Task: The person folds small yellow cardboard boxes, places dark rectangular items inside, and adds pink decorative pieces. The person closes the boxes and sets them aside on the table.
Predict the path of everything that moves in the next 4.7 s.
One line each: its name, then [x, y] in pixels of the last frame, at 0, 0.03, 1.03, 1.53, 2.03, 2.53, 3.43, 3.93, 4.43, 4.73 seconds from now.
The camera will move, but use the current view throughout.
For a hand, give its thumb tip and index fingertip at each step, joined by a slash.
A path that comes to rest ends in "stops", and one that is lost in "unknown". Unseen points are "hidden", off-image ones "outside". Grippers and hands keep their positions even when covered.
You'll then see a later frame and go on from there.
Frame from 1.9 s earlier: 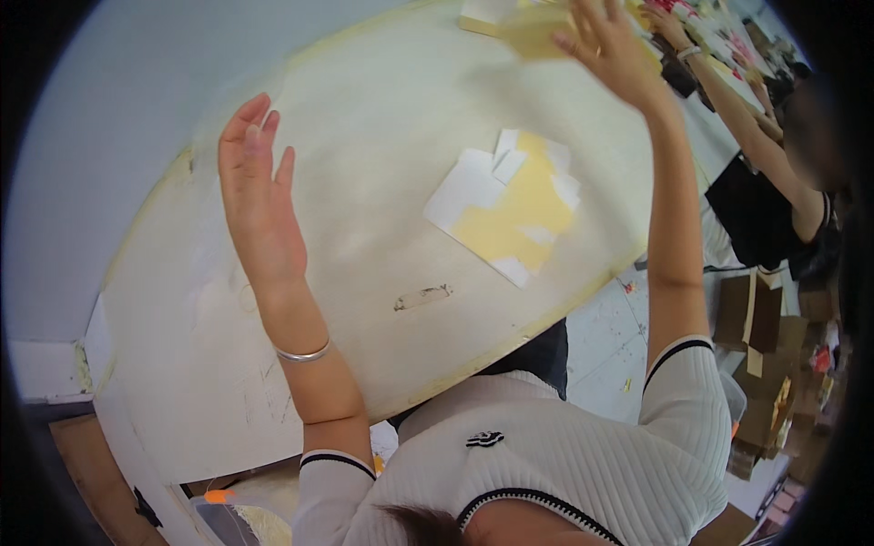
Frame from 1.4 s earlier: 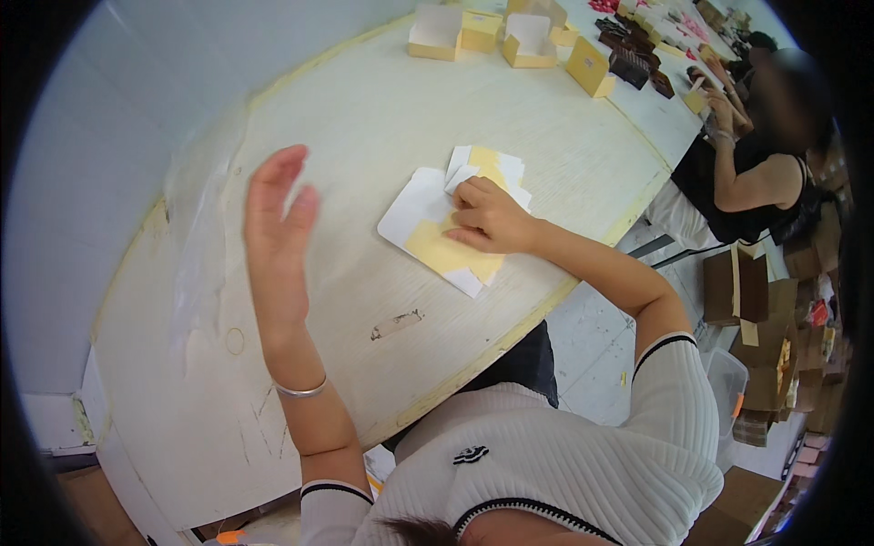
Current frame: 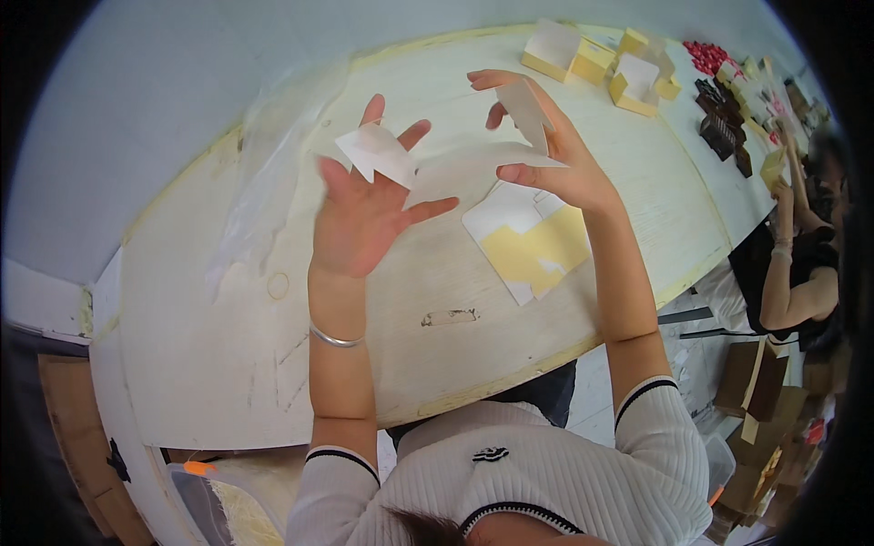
small yellow cardboard box: [457, 153] [460, 152] [439, 158] [421, 136] [437, 205] [460, 237] [366, 175] [435, 161] [448, 168] [457, 173]
left hand: [334, 149]/[389, 104] [326, 155]/[384, 102] [420, 154]/[370, 95] [398, 151]/[405, 110] [354, 172]/[448, 100] [405, 163]/[453, 101] [384, 160]/[379, 134] [396, 139]/[399, 102] [425, 158]/[414, 125] [400, 164]/[412, 128]
right hand: [493, 188]/[474, 90] [489, 184]/[475, 87] [449, 178]/[469, 83] [442, 217]/[473, 82] [485, 172]/[461, 142] [459, 137]/[485, 173] [440, 236]/[446, 95] [511, 178]/[463, 97] [484, 171]/[463, 124] [479, 156]/[460, 122]

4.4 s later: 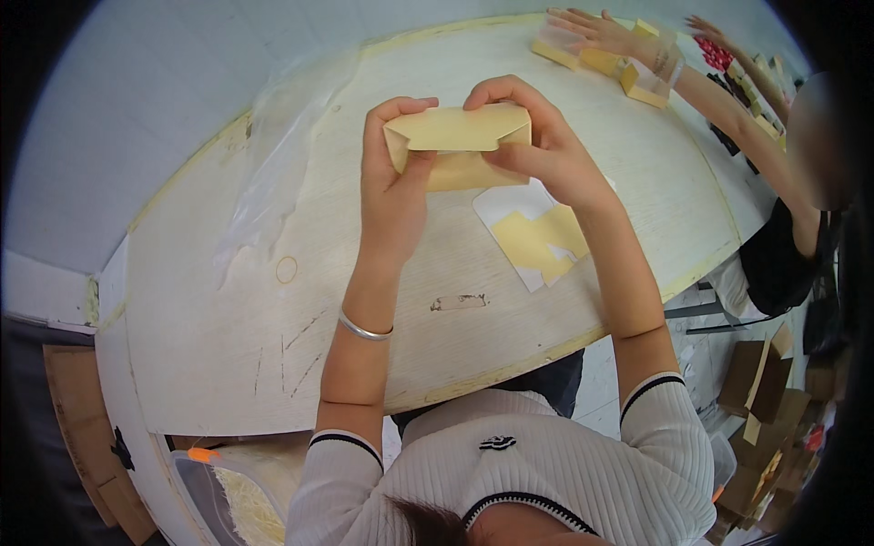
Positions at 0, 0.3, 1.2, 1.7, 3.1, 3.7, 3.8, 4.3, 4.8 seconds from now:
small yellow cardboard box: [457, 145] [465, 148] [470, 148] [664, 83] [679, 111] stops
small yellow cardboard box: hidden hidden [544, 227] [544, 227] [450, 150] [428, 113] [419, 121] [457, 137] [445, 147]
left hand: [433, 140]/[422, 107] [408, 143]/[421, 110] [456, 157]/[456, 111] [378, 110]/[371, 87] [361, 119]/[436, 99] [455, 156]/[319, 79] [448, 157]/[329, 78] [465, 157]/[363, 70] [418, 142]/[402, 91]
right hand: [493, 152]/[472, 106] [488, 138]/[469, 104] [500, 137]/[467, 97] [638, 90]/[653, 67] [511, 221]/[474, 96] [511, 184]/[482, 73] [502, 193]/[474, 83] [481, 128]/[481, 81] [568, 206]/[479, 105]

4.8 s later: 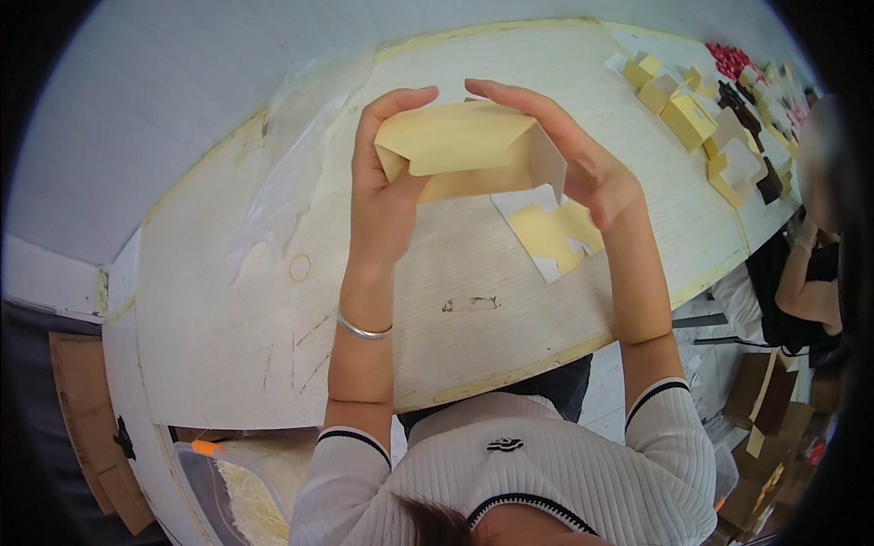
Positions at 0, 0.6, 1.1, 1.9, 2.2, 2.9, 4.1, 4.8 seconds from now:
small yellow cardboard box: [467, 150] [480, 137] [474, 145] [510, 152] [675, 112] [662, 89] stops
small yellow cardboard box: hidden hidden hidden [562, 229] [562, 229] [505, 146] [489, 119] [505, 131]
left hand: [437, 145]/[422, 95] [446, 145]/[426, 90] [474, 168]/[449, 111] [434, 142]/[436, 101] [413, 120]/[410, 89] [533, 205]/[472, 109] [488, 180]/[329, 76] [503, 197]/[411, 75]
right hand: [581, 211]/[497, 111] [505, 124]/[486, 99] [505, 134]/[484, 101] [529, 139]/[502, 106] [678, 111]/[691, 77] [486, 143]/[517, 160] [501, 187]/[543, 48] [513, 135]/[545, 51]

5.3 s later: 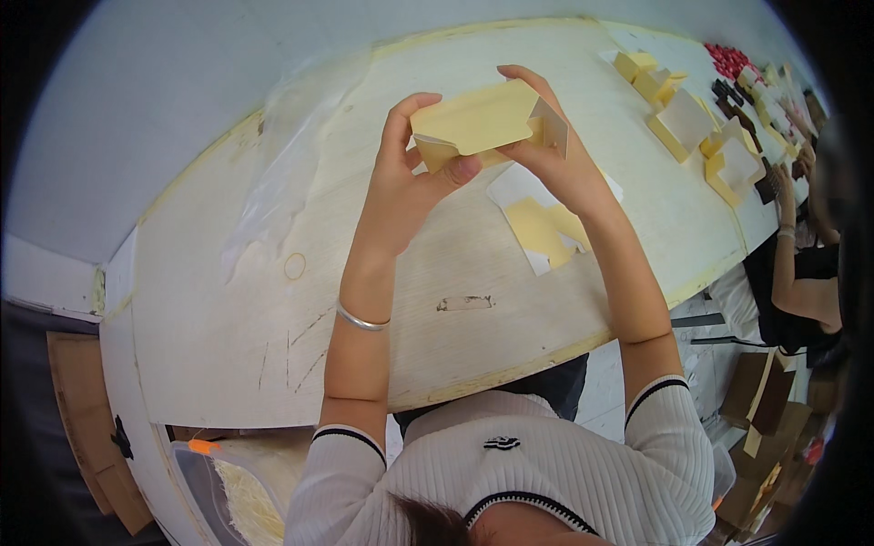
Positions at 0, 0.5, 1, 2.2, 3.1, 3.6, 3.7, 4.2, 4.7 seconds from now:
small yellow cardboard box: [481, 127] [455, 139] [483, 146] [469, 137] [650, 86] stops
small yellow cardboard box: hidden hidden hidden [552, 220] [552, 220] [553, 207] [550, 205] [513, 152] [469, 164]
left hand: [474, 153]/[439, 101] [428, 142]/[427, 112] [460, 150]/[452, 113] [469, 144]/[445, 101] [409, 123]/[407, 94] [508, 179]/[498, 142] [517, 184]/[503, 147] [538, 203]/[481, 117] [428, 140]/[427, 110]
right hand: [490, 139]/[502, 75] [529, 168]/[501, 87] [512, 129]/[493, 95] [488, 131]/[486, 84] [576, 177]/[579, 156] [548, 202]/[565, 201] [556, 191]/[568, 190] [502, 119]/[511, 151] [534, 210]/[483, 128]

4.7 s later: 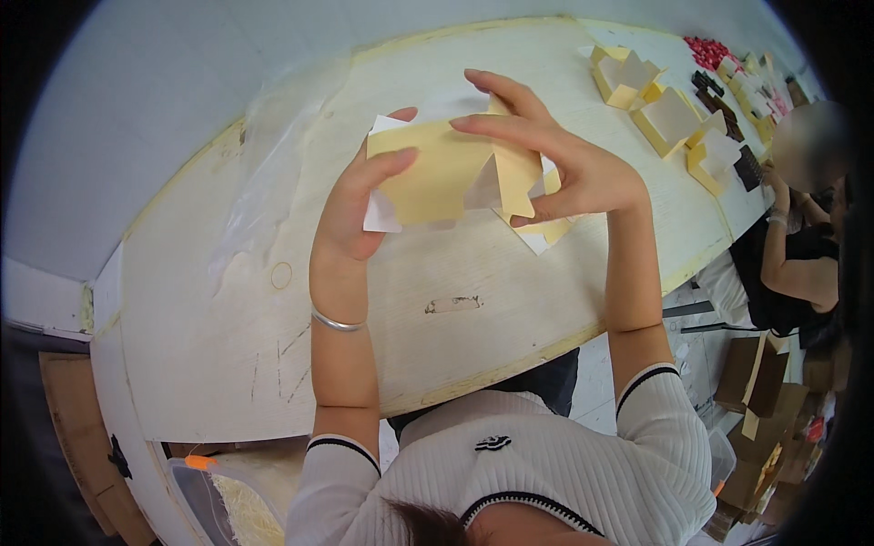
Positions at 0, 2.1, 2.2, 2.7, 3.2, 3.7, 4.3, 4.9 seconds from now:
small yellow cardboard box: [451, 167] [443, 148] [444, 148] [454, 141] [455, 137] [429, 152] [615, 80] [615, 80]
small yellow cardboard box: hidden [536, 210] [536, 210] [536, 210] [536, 210] [536, 210] [531, 201] [497, 148]
left hand: [409, 144]/[407, 114] [419, 139]/[414, 104] [423, 140]/[418, 105] [459, 152]/[424, 104] [450, 139]/[419, 102] [382, 122]/[386, 93] [403, 124]/[400, 100] [527, 205]/[469, 120]
right hand: [517, 209]/[464, 130] [513, 165]/[469, 101] [502, 156]/[467, 100] [504, 141]/[464, 89] [471, 127]/[468, 90] [477, 162]/[450, 122] [533, 198]/[541, 180] [498, 126]/[519, 149]

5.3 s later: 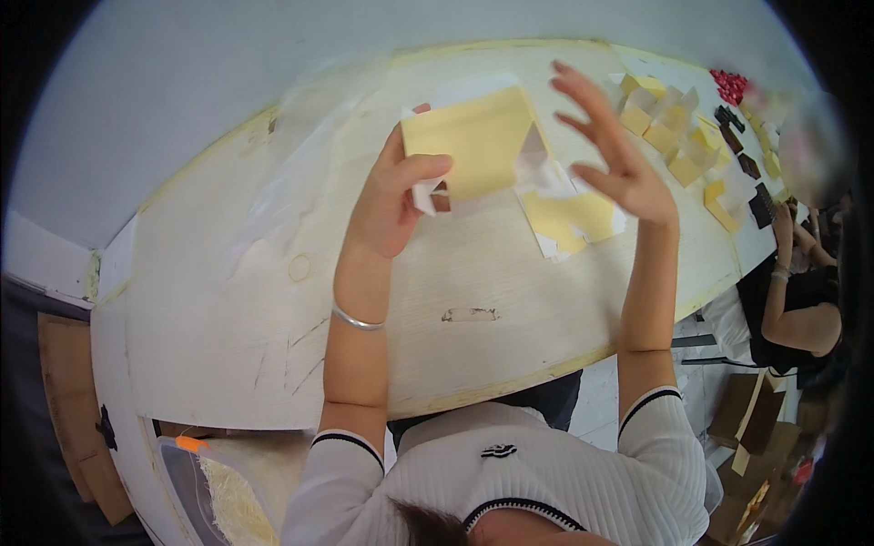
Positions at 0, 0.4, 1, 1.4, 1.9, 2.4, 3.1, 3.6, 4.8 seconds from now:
small yellow cardboard box: [471, 143] [508, 130] [499, 150] [518, 149] [485, 154] [495, 158] [480, 158] [490, 160] [507, 178]
left hand: [453, 157]/[439, 114] [422, 177]/[426, 97] [483, 163]/[416, 86] [480, 185]/[460, 97] [443, 154]/[440, 112] [472, 157]/[465, 120] [448, 154]/[454, 119] [454, 163]/[453, 117] [489, 165]/[482, 136]
right hand: [576, 175]/[552, 93] [547, 179]/[549, 82] [503, 163]/[520, 110] [530, 134]/[535, 105] [570, 184]/[513, 114] [518, 147]/[507, 115] [540, 148]/[504, 117] [526, 153]/[504, 117] [581, 154]/[548, 155]

